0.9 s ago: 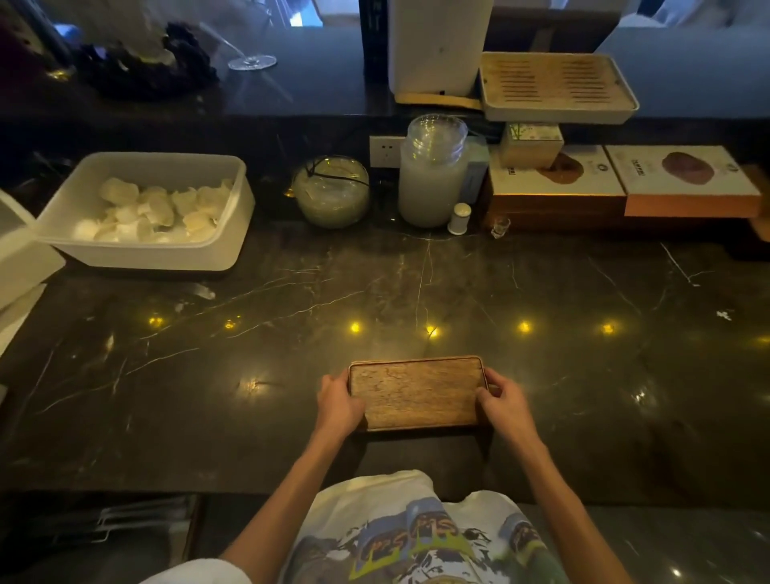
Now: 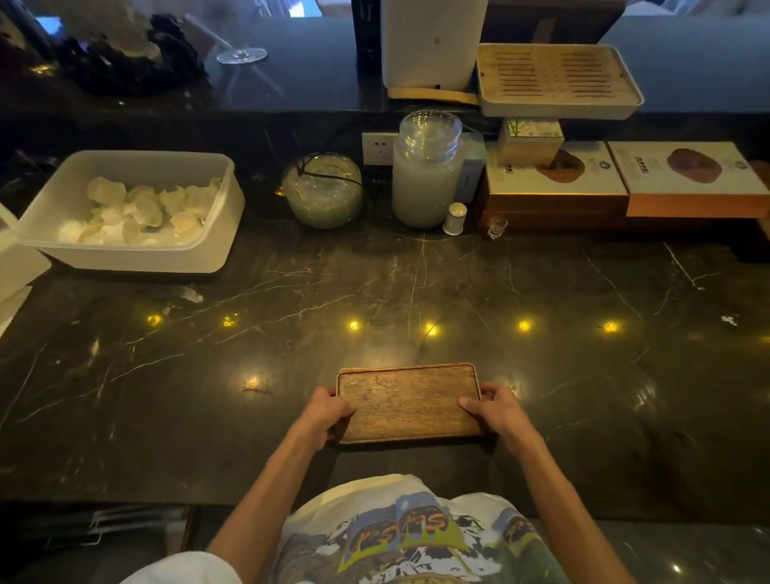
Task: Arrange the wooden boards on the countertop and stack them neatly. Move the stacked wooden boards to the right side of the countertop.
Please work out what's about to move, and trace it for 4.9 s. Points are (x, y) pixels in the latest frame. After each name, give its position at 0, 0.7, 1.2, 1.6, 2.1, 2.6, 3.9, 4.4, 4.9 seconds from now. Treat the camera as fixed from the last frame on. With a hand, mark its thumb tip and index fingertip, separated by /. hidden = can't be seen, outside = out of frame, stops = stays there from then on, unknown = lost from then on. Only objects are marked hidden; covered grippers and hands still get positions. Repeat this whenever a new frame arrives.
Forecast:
stack of wooden boards: (409, 403) (447, 389) (448, 382) (443, 377) (448, 380) (441, 386) (400, 490) outside outside
left hand: (354, 406)/(343, 396) (378, 402)/(376, 378) (405, 392)/(408, 364) (405, 390)/(406, 362) (402, 391)/(406, 365) (404, 398)/(392, 368) (361, 429)/(348, 423) outside/(438, 530) outside
right hand: (460, 402)/(473, 387) (502, 408)/(510, 377) (462, 399)/(498, 334) (462, 412)/(475, 351) (425, 395)/(431, 362) (483, 405)/(477, 365) outside/(457, 532) outside outside

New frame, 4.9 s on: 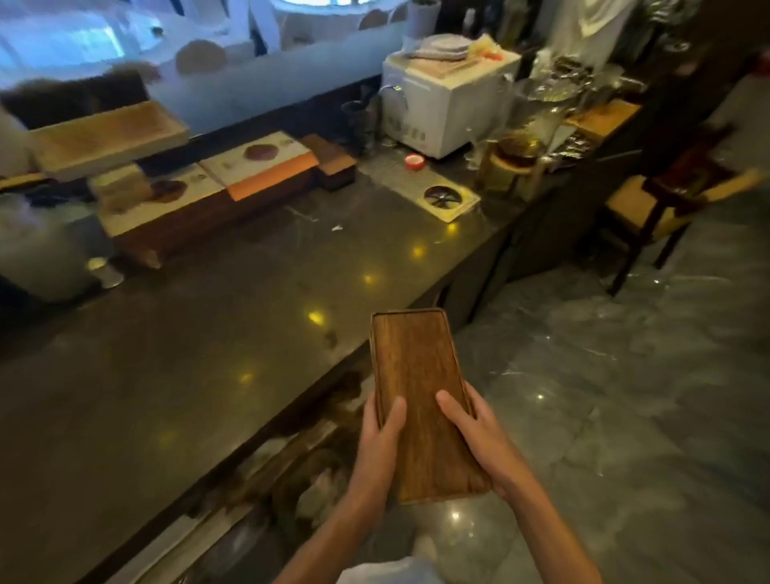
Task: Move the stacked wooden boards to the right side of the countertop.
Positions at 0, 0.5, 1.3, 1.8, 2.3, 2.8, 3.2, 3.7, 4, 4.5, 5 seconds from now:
stack of wooden boards: (423, 403) (505, 279) (412, 147) (363, 105) (329, 125) (325, 135) stops
left hand: (407, 394)/(388, 375) (494, 289)/(471, 275) (404, 156)/(386, 165) (360, 114)/(347, 119) (329, 146)/(319, 139) (335, 157)/(323, 173) (336, 156)/(333, 168) (329, 150)/(331, 155) (324, 155)/(327, 163) (324, 150)/(325, 156) (324, 154)/(324, 157)
right hand: (434, 395)/(436, 375) (507, 281)/(508, 273) (417, 149)/(414, 149) (369, 110)/(362, 109) (335, 130)/(331, 126) (332, 140)/(330, 134) (330, 139)/(330, 137) (326, 137)/(323, 134) (327, 138)/(330, 144) (325, 131)/(321, 143) (313, 130)/(311, 141)

